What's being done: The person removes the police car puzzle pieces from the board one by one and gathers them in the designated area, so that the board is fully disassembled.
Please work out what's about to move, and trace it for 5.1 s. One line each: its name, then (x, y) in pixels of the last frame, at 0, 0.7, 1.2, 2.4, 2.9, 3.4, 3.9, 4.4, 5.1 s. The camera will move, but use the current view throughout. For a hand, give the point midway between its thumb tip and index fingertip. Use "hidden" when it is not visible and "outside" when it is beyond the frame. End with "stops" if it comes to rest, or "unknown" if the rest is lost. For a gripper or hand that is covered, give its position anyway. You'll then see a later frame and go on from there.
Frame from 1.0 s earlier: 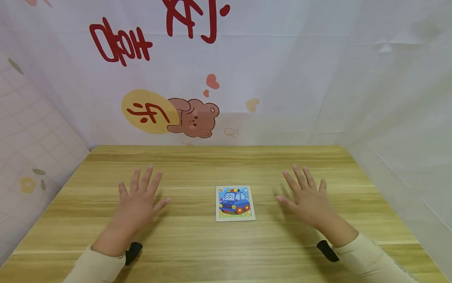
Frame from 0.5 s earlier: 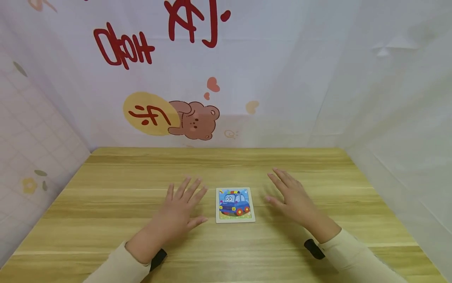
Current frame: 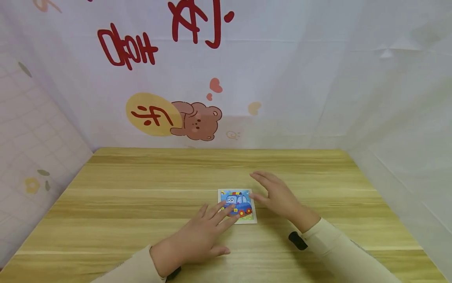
light blue corner puzzle piece with yellow mark: (225, 196) (225, 196) (225, 196) (226, 195) (225, 195) (226, 194) (226, 195) (226, 193) (255, 187)
left hand: (234, 236) (249, 254) stops
right hand: (251, 186) (233, 189) (227, 192) (225, 196) (225, 195) (226, 195) (226, 196) (227, 193) (255, 186)

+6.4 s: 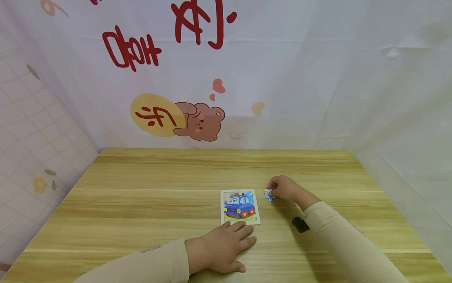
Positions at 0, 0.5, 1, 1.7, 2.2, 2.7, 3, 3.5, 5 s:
puzzle piece with red and yellow siren: (239, 196) (239, 196) (239, 196) (239, 196) (238, 195) (237, 194) (237, 193) (236, 192) (267, 185)
right hand: (270, 195) (270, 195) (265, 188) (240, 192) (235, 196) (234, 196) (234, 196) (233, 194) (267, 185)

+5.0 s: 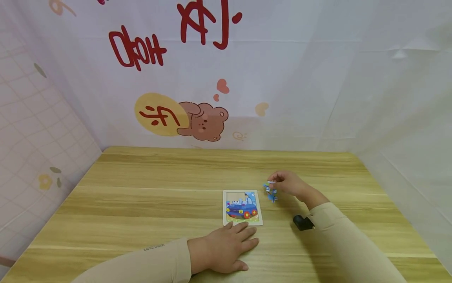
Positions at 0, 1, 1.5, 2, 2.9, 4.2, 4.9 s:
puzzle piece with red and yellow siren: (270, 186) (286, 194) (287, 194) (287, 194) (287, 195) hidden (289, 195)
right hand: (269, 186) (284, 193) (285, 194) (287, 195) (287, 195) (257, 192) (251, 196)

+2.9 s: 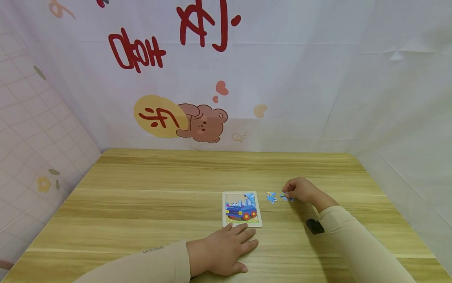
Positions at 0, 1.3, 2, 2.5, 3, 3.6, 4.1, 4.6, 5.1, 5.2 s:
light blue corner puzzle piece with white spot: (250, 198) (250, 198) (250, 198) (249, 198) (248, 196) (249, 194) (257, 187) (275, 181) (292, 183) (294, 184)
right hand: (286, 197) (256, 193) (250, 197) (249, 198) (247, 199) (247, 195) (256, 187) (273, 179) (290, 181) (293, 182)

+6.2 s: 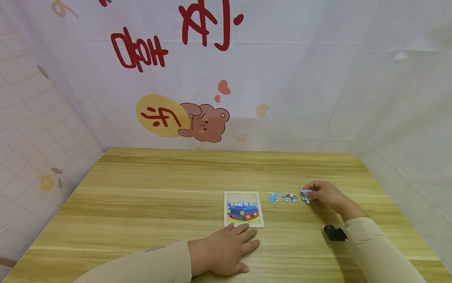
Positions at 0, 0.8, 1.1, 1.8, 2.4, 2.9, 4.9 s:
right hand: (305, 195) (307, 196) (307, 197) (306, 197) (291, 185) (264, 190) (230, 207)

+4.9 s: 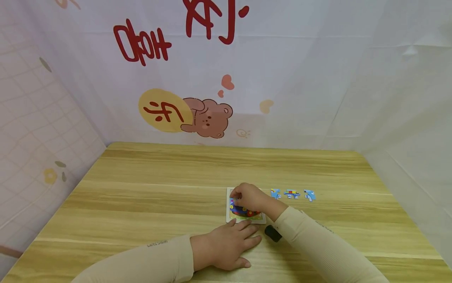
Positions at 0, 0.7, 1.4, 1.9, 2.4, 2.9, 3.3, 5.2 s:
blue puzzle piece with yellow headlight: (234, 204) (234, 203) (234, 203) (234, 203) (234, 201) (247, 193) (263, 191) (279, 208)
right hand: (232, 203) (233, 202) (234, 203) (233, 203) (233, 200) (246, 191) (262, 190) (277, 209)

